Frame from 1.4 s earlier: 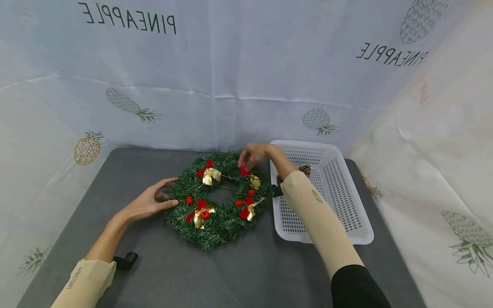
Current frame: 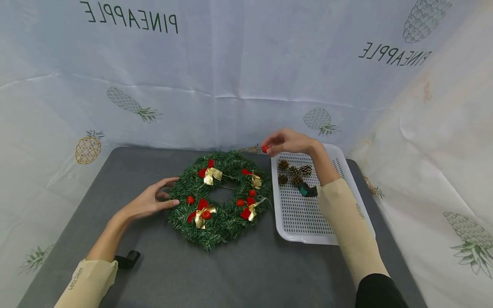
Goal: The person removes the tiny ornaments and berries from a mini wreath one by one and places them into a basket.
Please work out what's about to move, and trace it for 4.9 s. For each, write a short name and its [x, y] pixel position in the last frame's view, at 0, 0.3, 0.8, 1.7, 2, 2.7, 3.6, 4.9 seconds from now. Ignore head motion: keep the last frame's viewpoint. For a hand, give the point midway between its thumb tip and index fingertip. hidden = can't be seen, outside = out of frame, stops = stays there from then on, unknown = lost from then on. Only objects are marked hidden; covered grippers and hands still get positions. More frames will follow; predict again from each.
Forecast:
small red ball ornament: [265, 149] [275, 150] [289, 155] [305, 166] [307, 170] [310, 178] [311, 191] [311, 191]
right hand: [265, 150] [276, 152] [290, 156] [307, 168] [309, 173] [312, 181] [314, 181] [302, 168]

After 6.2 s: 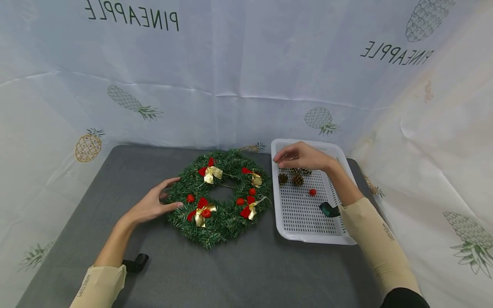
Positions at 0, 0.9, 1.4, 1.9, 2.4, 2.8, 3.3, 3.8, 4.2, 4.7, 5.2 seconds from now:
small red ball ornament: [253, 192] [253, 192] [253, 192] [253, 192] [252, 192] [251, 191] [251, 188] [254, 182] [264, 176] [277, 176] [285, 177]
right hand: [278, 165] [257, 178] [251, 192] [251, 195] [250, 195] [249, 192] [250, 190] [254, 182] [264, 176] [278, 176] [286, 180]

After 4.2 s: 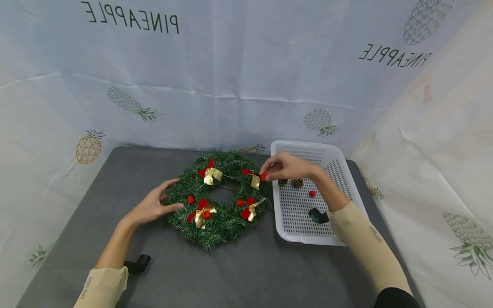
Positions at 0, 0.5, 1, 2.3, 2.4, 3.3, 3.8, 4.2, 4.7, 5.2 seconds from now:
small red ball ornament: [263, 177] [277, 177] [284, 179] [287, 187] [286, 188] [286, 193] [285, 194] [283, 204] stops
right hand: [264, 178] [277, 178] [285, 181] [287, 189] [287, 191] [286, 194] [285, 195] [285, 193] [283, 183] [277, 177]

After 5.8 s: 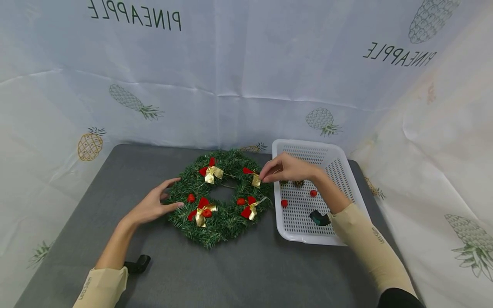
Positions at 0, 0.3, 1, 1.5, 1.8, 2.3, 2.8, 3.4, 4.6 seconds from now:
small red ball ornament: [241, 202] [241, 202] [241, 202] [240, 201] [240, 201] [242, 202] [243, 196] [252, 187] [279, 181]
right hand: [263, 181] [256, 186] [242, 199] [239, 202] [237, 205] [240, 207] [242, 200] [250, 189] [278, 184]

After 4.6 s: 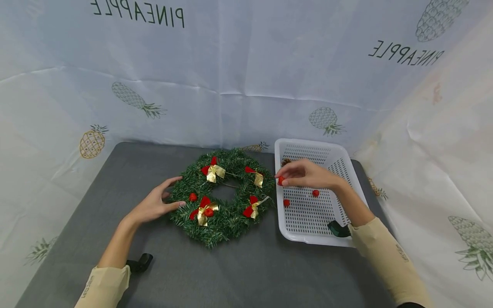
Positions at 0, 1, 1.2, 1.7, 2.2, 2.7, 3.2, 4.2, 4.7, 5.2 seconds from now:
small red ball ornament: [281, 181] [297, 188] [297, 189] [297, 193] [296, 197] [295, 200] stops
right hand: [281, 183] [297, 191] [298, 192] [298, 196] [297, 201] [295, 204] [296, 204] [293, 186] [284, 180] [269, 178]

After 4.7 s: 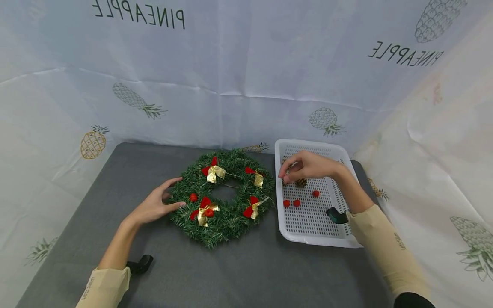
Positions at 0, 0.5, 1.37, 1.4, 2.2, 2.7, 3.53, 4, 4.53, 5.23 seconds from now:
small red ball ornament: [209, 213] [209, 213] [209, 213] [209, 213] [209, 213] [209, 213] [209, 213] [213, 212] [218, 211] [227, 196]
right hand: [284, 180] [269, 178] [248, 180] [247, 180] [229, 190] [217, 198] [207, 214] [209, 218] [216, 218] [224, 204]

